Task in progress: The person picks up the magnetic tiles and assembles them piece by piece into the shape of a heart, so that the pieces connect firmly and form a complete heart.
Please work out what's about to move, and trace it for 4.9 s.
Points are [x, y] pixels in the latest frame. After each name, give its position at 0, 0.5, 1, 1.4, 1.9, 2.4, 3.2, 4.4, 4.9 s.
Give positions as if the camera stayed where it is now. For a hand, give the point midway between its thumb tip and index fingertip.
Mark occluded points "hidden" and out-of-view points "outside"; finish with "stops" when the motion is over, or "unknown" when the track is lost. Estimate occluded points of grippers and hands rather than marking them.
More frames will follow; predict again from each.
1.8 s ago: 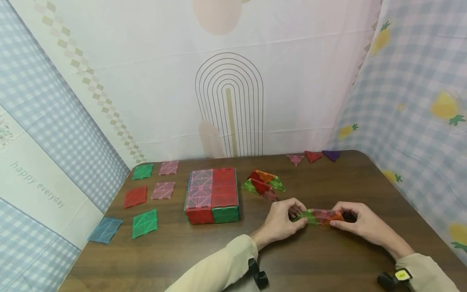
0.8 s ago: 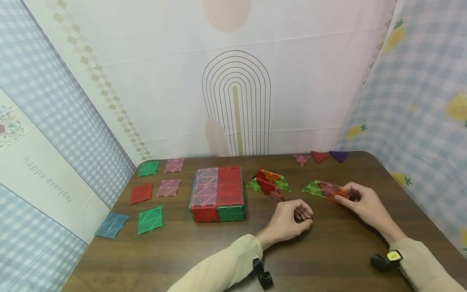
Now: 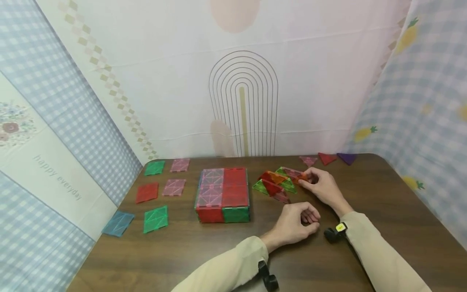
pink triangle tile: [309, 161] [309, 161] [309, 161] [309, 161] [313, 166] [326, 189] [322, 214] [321, 218] [322, 218]
right hand: [301, 179] [296, 179] [308, 166] [314, 163] [315, 174] [326, 189] [326, 211] [333, 164] [326, 168]

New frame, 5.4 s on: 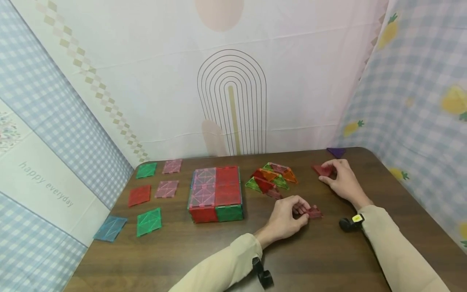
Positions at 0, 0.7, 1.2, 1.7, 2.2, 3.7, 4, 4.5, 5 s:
red triangle tile: [323, 170] [341, 193] [334, 208] [328, 210] [328, 210] [328, 210] [328, 210] [329, 211] [329, 214]
purple triangle tile: [336, 152] [336, 152] [336, 152] [336, 152] [336, 152] [354, 186] [358, 207] [345, 212] [348, 215]
right hand: [323, 172] [335, 192] [328, 208] [340, 186] [345, 161] [348, 185] [347, 208] [341, 214] [339, 215]

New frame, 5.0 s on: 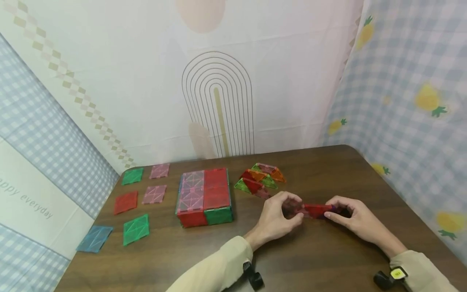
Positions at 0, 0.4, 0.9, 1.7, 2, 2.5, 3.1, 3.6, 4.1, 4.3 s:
pink triangle tile: [305, 212] [302, 213] [303, 214] [303, 213] [303, 213] [301, 219] [290, 229] [287, 240] [282, 243] [282, 244]
red triangle tile: [317, 211] [316, 211] [316, 211] [316, 211] [316, 211] [315, 216] [305, 226] [301, 236] [296, 240] [297, 239]
purple triangle tile: [334, 211] [333, 211] [336, 211] [336, 211] [335, 211] [334, 214] [326, 224] [319, 232] [313, 237] [313, 239]
green square tile: [136, 230] [136, 230] [136, 230] [138, 228] [139, 229] [136, 209] [214, 199] [268, 226] stops
left hand: [303, 208] [283, 189] [180, 182] [145, 226] [145, 227] [139, 207] [215, 200] [272, 222] [275, 224] [275, 224]
right hand: [326, 211] [327, 212] [326, 213] [326, 213] [326, 213] [324, 218] [316, 228] [312, 236] [308, 236] [314, 215]

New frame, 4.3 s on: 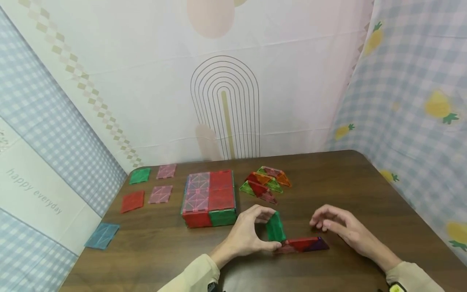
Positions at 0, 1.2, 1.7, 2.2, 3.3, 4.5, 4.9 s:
green, pink and orange triangle tile strip: [274, 174] [274, 173] [294, 176] [317, 192] [293, 215] stops
left hand: [280, 228] [280, 228] [280, 229] [280, 229] [280, 227] [130, 209] [116, 224]
right hand: [320, 219] [288, 180] [312, 184] [336, 199] [310, 215] [315, 218] [314, 222]

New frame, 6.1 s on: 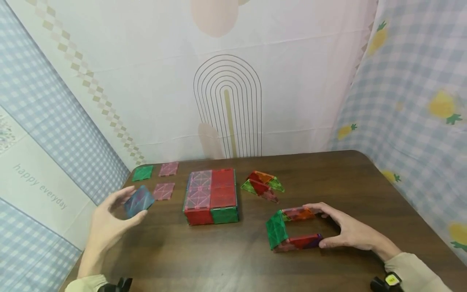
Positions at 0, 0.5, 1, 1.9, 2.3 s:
green, pink and orange triangle tile strip: [296, 214] [295, 214] [312, 212] stops
green square tile: [277, 230] [277, 230] [276, 244] [280, 223] [277, 230]
blue square tile: [139, 202] [235, 186] [299, 218] [300, 221] [300, 222]
left hand: [142, 201] [237, 187] [302, 216] [303, 215] [248, 174]

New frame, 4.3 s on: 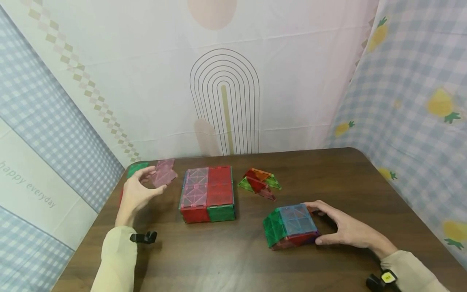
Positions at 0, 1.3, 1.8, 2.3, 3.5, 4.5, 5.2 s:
green, pink and orange triangle tile strip: [309, 209] hidden hidden hidden [296, 223] [265, 227] [211, 225]
green square tile: [274, 228] [275, 241] [271, 243] [274, 228] [275, 234] [243, 239] [191, 233]
blue square tile: [298, 219] [302, 213] [299, 218] [297, 220] [304, 242] [271, 248] [213, 244]
pink square tile: [163, 176] [316, 213] [316, 219] [315, 220] [320, 220] [288, 226] [235, 228]
left hand: [164, 177] [316, 208] [309, 213] [275, 229] [284, 228] [192, 178] [192, 178]
right hand: [311, 218] [316, 217] [315, 219] [314, 221] [313, 222] [286, 230] [233, 230]

